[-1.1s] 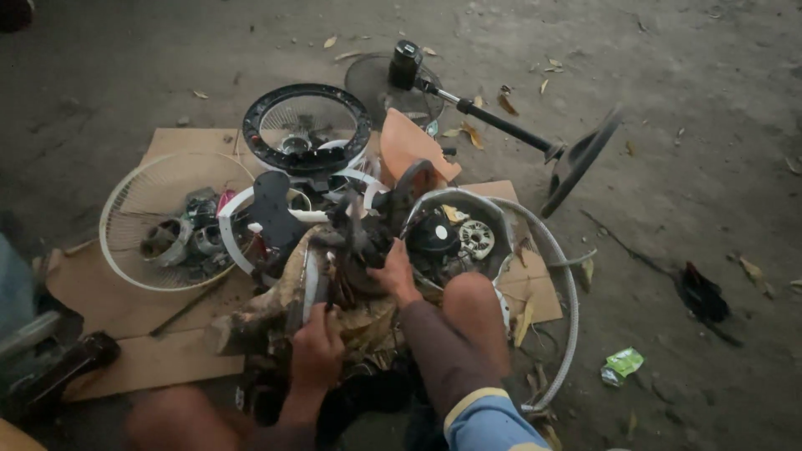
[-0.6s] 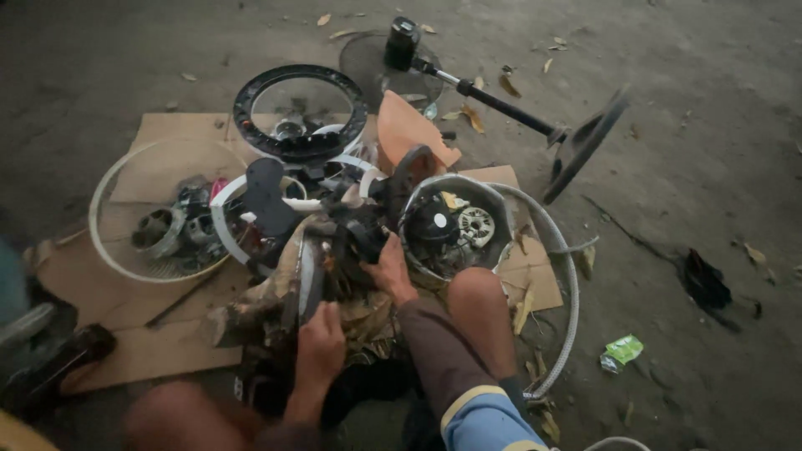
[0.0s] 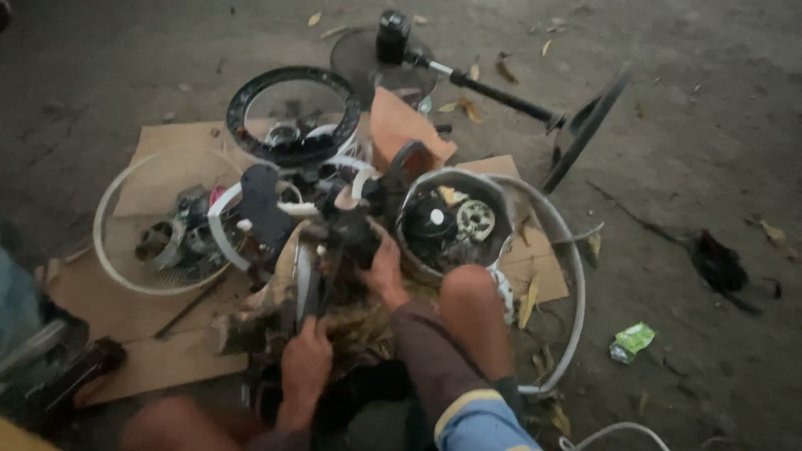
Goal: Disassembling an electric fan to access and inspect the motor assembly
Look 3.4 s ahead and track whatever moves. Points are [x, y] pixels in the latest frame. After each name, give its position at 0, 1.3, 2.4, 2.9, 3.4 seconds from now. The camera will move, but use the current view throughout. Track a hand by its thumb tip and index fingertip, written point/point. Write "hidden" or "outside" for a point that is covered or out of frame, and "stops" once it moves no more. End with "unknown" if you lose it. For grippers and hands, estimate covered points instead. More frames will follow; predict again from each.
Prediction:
long dark metal hand tool: [317, 273] [316, 254] [314, 271] [313, 251] [325, 260]
left hand: [325, 326]/[319, 333] [321, 318]/[326, 319] [326, 320]/[331, 323] [327, 312]/[330, 322] [333, 322]/[336, 329]

